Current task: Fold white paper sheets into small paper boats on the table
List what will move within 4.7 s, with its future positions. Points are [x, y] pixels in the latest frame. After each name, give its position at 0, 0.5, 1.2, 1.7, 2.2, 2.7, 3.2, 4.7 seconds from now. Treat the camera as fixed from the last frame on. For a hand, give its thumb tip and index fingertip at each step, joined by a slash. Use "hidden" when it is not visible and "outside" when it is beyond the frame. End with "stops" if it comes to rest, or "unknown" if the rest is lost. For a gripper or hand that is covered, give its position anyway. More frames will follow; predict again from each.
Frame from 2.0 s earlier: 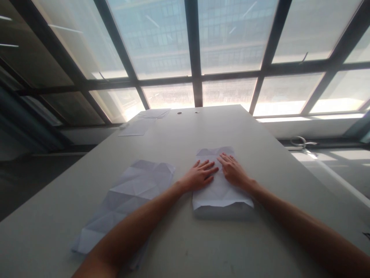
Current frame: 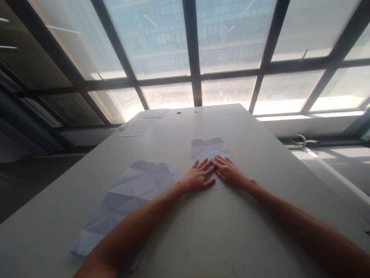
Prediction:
left hand: [215, 181]/[218, 166] [211, 174]/[214, 164] stops
right hand: [217, 172]/[211, 161] [216, 173]/[211, 161] [224, 164]/[224, 155] stops

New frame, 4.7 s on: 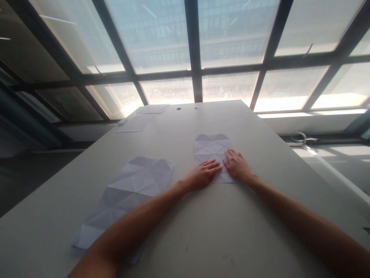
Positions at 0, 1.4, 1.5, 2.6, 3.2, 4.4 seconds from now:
right hand: [225, 160]/[225, 151] [223, 162]/[220, 154] [223, 162]/[220, 154] [228, 158]/[227, 152] [221, 162]/[217, 156] [228, 159]/[227, 151]

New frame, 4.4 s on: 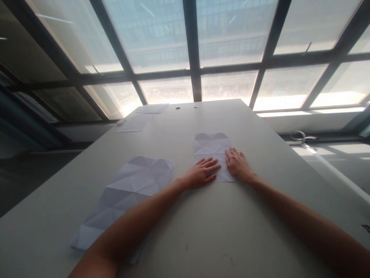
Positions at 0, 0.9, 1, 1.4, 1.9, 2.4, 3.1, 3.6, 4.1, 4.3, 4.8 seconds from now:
creased white paper sheet: [214, 154] [214, 155] [214, 155] [214, 155] [214, 155] [214, 155] [214, 155] [214, 155] [213, 155] [214, 163] [216, 169]
left hand: [216, 177]/[222, 167] [217, 176]/[220, 163] [216, 176]/[220, 163] [217, 177]/[220, 164] [216, 176]/[220, 162] [217, 176]/[221, 163] [216, 176]/[220, 163] [216, 175]/[220, 162] [206, 164]/[206, 157] [206, 164]/[204, 165] [212, 170]/[213, 158]
right hand: [227, 158]/[226, 150] [223, 163]/[217, 154] [223, 161]/[219, 153] [223, 160]/[213, 152] [223, 161]/[218, 153] [222, 161]/[214, 152] [226, 158]/[225, 150] [221, 162]/[218, 153] [221, 162]/[218, 156] [219, 162]/[219, 163] [222, 160]/[222, 151]

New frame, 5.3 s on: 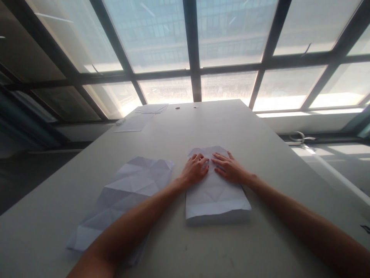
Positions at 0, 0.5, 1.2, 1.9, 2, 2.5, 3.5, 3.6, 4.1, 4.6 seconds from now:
right hand: [217, 168]/[211, 158] [216, 169]/[210, 158] [216, 168]/[210, 158] [218, 165]/[215, 155] [220, 163]/[218, 154] stops

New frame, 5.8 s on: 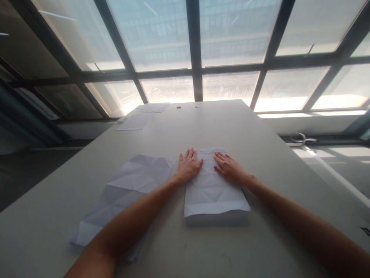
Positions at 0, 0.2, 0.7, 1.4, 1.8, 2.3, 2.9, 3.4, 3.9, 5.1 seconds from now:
creased white paper sheet: [214, 178] [214, 176] [216, 174] [218, 173] [219, 172] [220, 172] [219, 172] [216, 169] stops
left hand: [202, 160]/[197, 150] [201, 158]/[202, 149] [212, 172]/[213, 158] [214, 175]/[214, 158] [215, 178]/[215, 159] [214, 180]/[216, 161] [215, 179]/[216, 161] [213, 171]/[210, 156] [212, 171]/[208, 155] unknown
right hand: [216, 167]/[213, 156] [217, 165]/[215, 155] [228, 157]/[226, 150] [217, 166]/[212, 157] [221, 163]/[217, 153] [221, 162]/[218, 153] [221, 162]/[218, 153] [217, 166]/[213, 158] [218, 165]/[215, 154] [217, 168]/[215, 155]

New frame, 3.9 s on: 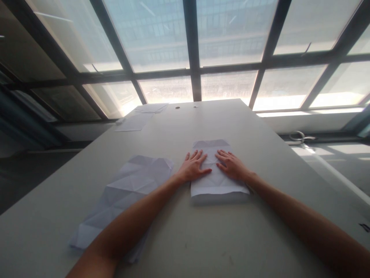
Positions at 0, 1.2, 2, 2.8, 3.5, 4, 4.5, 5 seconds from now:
creased white paper sheet: [216, 166] [216, 167] [214, 165] [216, 163] [210, 152] [212, 153] [212, 159] [213, 164]
right hand: [218, 164]/[215, 154] [216, 167]/[215, 154] [218, 163]/[216, 162] [227, 149]/[228, 150] [225, 151]/[225, 148] [227, 153]/[227, 144] [226, 155]/[225, 146] [216, 166]/[211, 154]

